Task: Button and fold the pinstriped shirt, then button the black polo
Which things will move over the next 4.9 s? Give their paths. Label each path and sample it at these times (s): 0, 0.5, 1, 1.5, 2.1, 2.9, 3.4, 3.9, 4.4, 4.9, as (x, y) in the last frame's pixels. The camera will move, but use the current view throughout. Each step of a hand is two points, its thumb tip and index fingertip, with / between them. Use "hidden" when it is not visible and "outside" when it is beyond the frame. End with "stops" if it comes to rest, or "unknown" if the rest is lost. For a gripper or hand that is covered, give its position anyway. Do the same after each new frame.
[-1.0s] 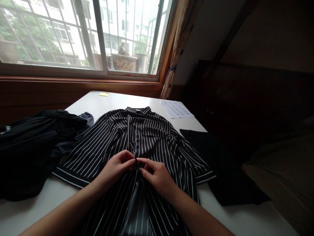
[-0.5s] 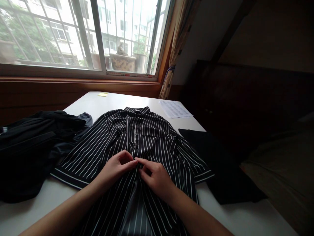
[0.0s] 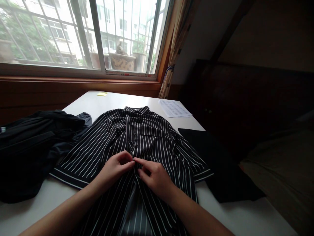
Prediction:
right hand: (139, 171)/(134, 159) (139, 170)/(135, 158) (139, 168)/(136, 160) (139, 170)/(135, 162) (140, 166)/(137, 166) stops

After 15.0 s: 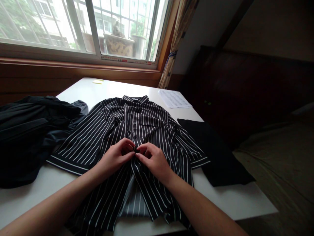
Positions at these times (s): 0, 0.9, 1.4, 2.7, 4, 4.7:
left hand: (135, 153)/(135, 148) (134, 153)/(135, 147) (134, 153)/(135, 147) (133, 148)/(132, 143) (126, 138)/(124, 134) (117, 134)/(119, 137)
right hand: (137, 155)/(137, 151) (138, 155)/(136, 150) (137, 155)/(138, 152) (143, 149)/(142, 152) (137, 174)/(137, 173) (128, 190)/(127, 184)

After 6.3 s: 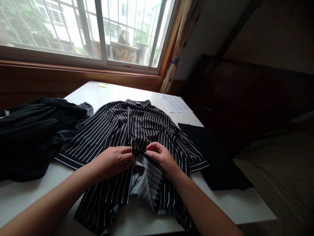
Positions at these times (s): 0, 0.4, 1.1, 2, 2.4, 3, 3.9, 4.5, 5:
left hand: (131, 161)/(134, 162) (134, 162)/(139, 162) (136, 165)/(139, 165) (137, 166)/(139, 166) (137, 166)/(137, 166) (136, 163)/(139, 162) stops
right hand: (146, 153)/(147, 149) (147, 155)/(147, 151) (144, 158)/(145, 154) (143, 160)/(143, 155) (142, 163)/(142, 157) (142, 163)/(144, 155) (143, 160)/(143, 160) (144, 159)/(144, 160) (145, 157)/(145, 160)

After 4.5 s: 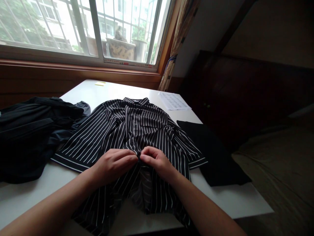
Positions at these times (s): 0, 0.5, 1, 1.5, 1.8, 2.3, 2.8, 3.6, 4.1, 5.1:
right hand: (141, 157)/(142, 158) (143, 156)/(143, 158) (142, 157)/(141, 158) (139, 165)/(141, 161) (138, 167)/(140, 161) (139, 165)/(141, 161) (137, 166)/(140, 162) (137, 164)/(139, 164) (138, 163)/(139, 164) (138, 166)/(140, 165)

